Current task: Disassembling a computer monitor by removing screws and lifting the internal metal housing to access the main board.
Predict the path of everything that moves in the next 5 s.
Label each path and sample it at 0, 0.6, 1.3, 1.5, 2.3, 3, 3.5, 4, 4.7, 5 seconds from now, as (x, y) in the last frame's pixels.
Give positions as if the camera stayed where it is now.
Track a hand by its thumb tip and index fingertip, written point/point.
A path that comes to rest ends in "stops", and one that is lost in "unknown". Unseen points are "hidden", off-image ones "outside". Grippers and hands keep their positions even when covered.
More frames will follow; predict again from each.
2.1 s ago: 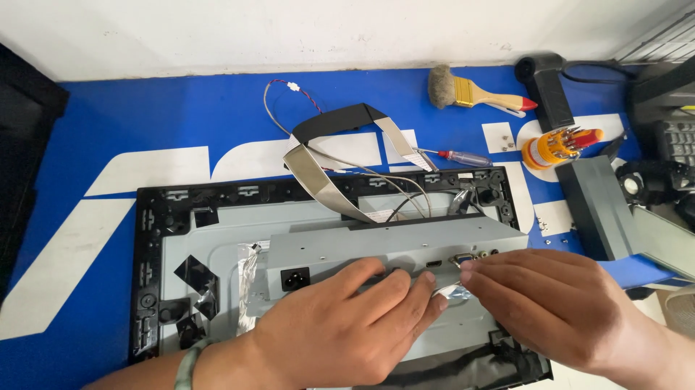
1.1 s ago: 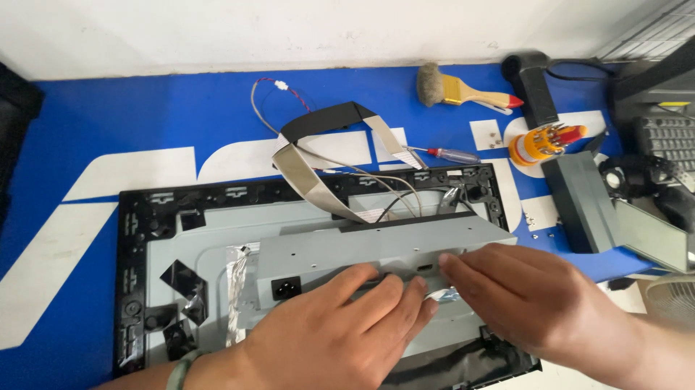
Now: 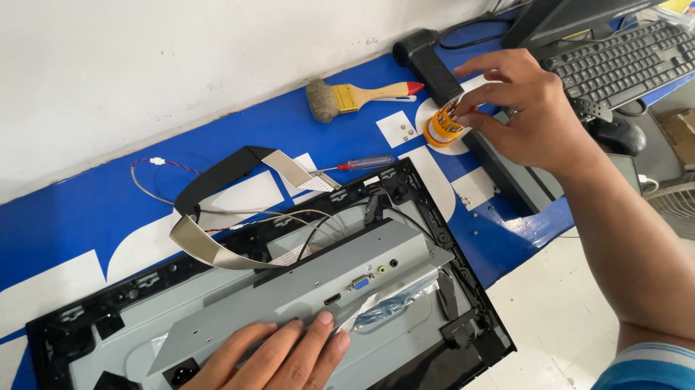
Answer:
grey metal board housing: (299, 299) (299, 295) (300, 294) (299, 294) (295, 293) (295, 295) (291, 292) (277, 294) (269, 297) (261, 304)
orange screwdriver bit holder: (445, 126) (442, 126) (447, 124) (447, 124) (443, 131) (431, 143) stops
small metal socket bit: hidden hidden hidden hidden hidden (434, 136) (396, 194) (333, 291) (338, 288) (339, 292)
left hand: (323, 361)/(344, 332) (316, 361)/(341, 330) (317, 358)/(341, 330) (324, 358)/(342, 326) (311, 368)/(343, 333) (318, 371)/(344, 335) (324, 372)/(344, 333) (324, 357)/(340, 331) (325, 354)/(331, 332) (328, 352)/(313, 330)
right hand: (467, 111)/(461, 111) (452, 111)/(448, 114) (474, 115)/(469, 110) (467, 121)/(471, 118) (479, 129)/(453, 119) (443, 135)/(440, 129) (419, 239)/(412, 230) (367, 309)/(356, 299) (371, 331)/(343, 303) (370, 333)/(349, 309)

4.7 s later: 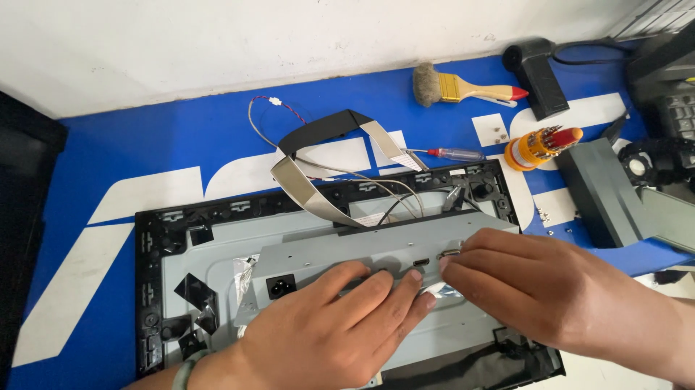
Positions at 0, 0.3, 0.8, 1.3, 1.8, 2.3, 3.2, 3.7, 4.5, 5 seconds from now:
grey metal board housing: (374, 247) (370, 250) (366, 254) (368, 257) (369, 255) (374, 247) (377, 246) (386, 248) (365, 245) (359, 246)
red and yellow screwdriver handle: (565, 138) (565, 138) (565, 138) (565, 138) (565, 138) (558, 134) (565, 154) (580, 186) (529, 264) (526, 268)
small metal socket bit: (446, 255) (445, 259) (442, 266) (439, 270) (445, 258) (445, 258) (445, 258) (445, 258) (445, 258) (436, 252)
left hand: (418, 312)/(430, 293) (429, 309)/(418, 285) (428, 311)/(413, 289) (429, 317)/(413, 297) (420, 309)/(416, 294) (422, 298)/(421, 282) (416, 293)/(430, 282) (388, 317)/(421, 288) (411, 291)/(417, 278) (406, 296)/(405, 282)
right hand: (459, 306)/(442, 271) (457, 308)/(447, 278) (452, 278)/(473, 281) (442, 276)/(476, 296) (471, 327)/(492, 273) (566, 117)/(576, 121) (604, 142)/(587, 148) (586, 186)/(587, 180) (510, 278)/(532, 254) (497, 272)/(519, 260)

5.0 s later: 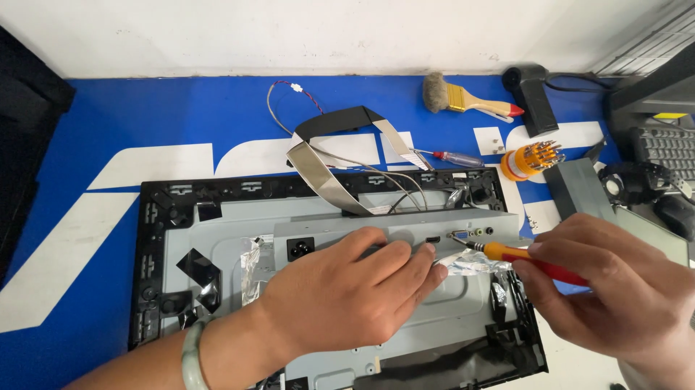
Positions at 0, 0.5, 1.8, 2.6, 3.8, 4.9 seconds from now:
grey metal board housing: (389, 229) (386, 231) (383, 231) (384, 228) (407, 219) (408, 222)
red and yellow screwdriver handle: (534, 263) (489, 258) (478, 243) (471, 240) (469, 232) (484, 246)
left hand: (434, 277)/(432, 265) (436, 276)/(425, 265) (433, 271)/(417, 263) (434, 269)/(421, 264) (383, 274)/(411, 263) (395, 284)/(423, 256)
right hand: (515, 261)/(539, 249) (495, 276)/(502, 262) (487, 247)/(534, 270) (526, 250)/(503, 274) (494, 229)/(506, 234) (469, 276)/(469, 247)

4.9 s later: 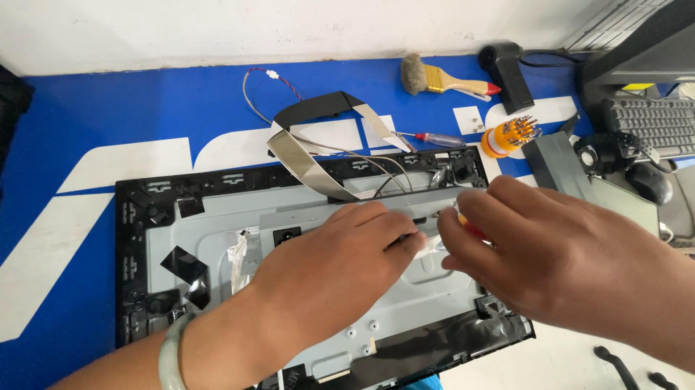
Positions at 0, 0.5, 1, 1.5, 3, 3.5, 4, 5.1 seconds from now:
red and yellow screwdriver handle: (468, 224) (483, 231) (500, 239) (494, 235) (506, 234) (505, 223) (517, 227) (497, 222)
small metal socket bit: hidden hidden (451, 222) (455, 219) (465, 217) (473, 214) (478, 215) hidden
left hand: (383, 270)/(409, 240) (391, 271)/(413, 242) (392, 270)/(415, 243) (377, 268)/(418, 243) (377, 263)/(420, 240) (376, 261)/(419, 239) stops
right hand: (455, 256)/(453, 227) (495, 250)/(458, 239) (486, 242)/(514, 225) (502, 304)/(496, 207) (515, 286)/(528, 250) (521, 263)/(520, 217) (570, 251)/(544, 239) (511, 231)/(481, 221)

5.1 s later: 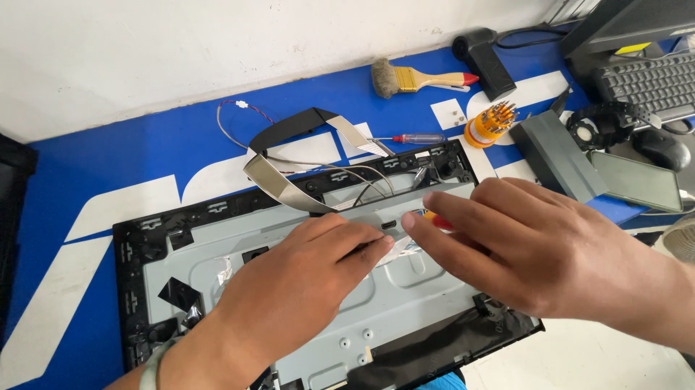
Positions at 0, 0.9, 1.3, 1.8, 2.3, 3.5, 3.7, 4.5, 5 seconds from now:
red and yellow screwdriver handle: (439, 220) (432, 222) (429, 223) hidden hidden hidden hidden hidden (446, 266)
small metal socket bit: hidden hidden hidden hidden hidden hidden hidden (391, 271) (432, 257)
left hand: (340, 268)/(383, 240) (334, 263)/(375, 246) (350, 267)/(383, 242) (357, 263)/(381, 239) (366, 264)/(379, 239) (337, 260)/(383, 248) (343, 260)/(389, 239) (374, 278)/(376, 272) (366, 269)/(368, 270)
right hand: (458, 226)/(418, 221) (445, 239)/(393, 234) (483, 222)/(399, 210) (480, 230)/(405, 228) (471, 227)/(426, 223) (446, 218)/(452, 249) (467, 204)/(481, 234) (399, 277)/(394, 285) (417, 279)/(417, 263)

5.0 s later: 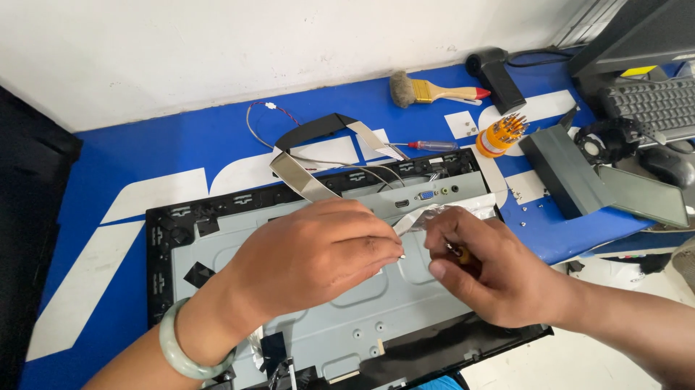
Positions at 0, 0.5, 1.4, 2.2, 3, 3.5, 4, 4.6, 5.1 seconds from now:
grey metal board housing: (374, 202) (374, 202) (388, 212) (394, 194) (382, 198) (382, 203) (382, 207) (375, 208) (377, 200)
red and yellow screwdriver handle: (463, 256) (450, 263) (527, 113) hidden (514, 158) (476, 215) (474, 216) hidden hidden
small metal socket bit: (450, 247) (442, 254) (508, 104) hidden hidden (449, 210) (448, 212) hidden hidden
small hex standoff screw: (403, 257) (404, 260) hidden (439, 107) hidden hidden hidden hidden hidden
left hand: (389, 253)/(392, 252) (394, 259)/(392, 268) (378, 272)/(405, 257) (392, 265)/(409, 247) (399, 254)/(398, 236) (404, 255)/(401, 239) (402, 262)/(402, 239) (400, 258)/(400, 240) (390, 246)/(392, 223)
right hand: (435, 266)/(435, 253) (400, 281)/(403, 269) (498, 116)/(492, 116) (451, 114)/(447, 113) (509, 182)/(514, 146) (485, 232)/(483, 214) (482, 233)/(488, 220) (502, 224)/(492, 241) (469, 200)/(483, 215)

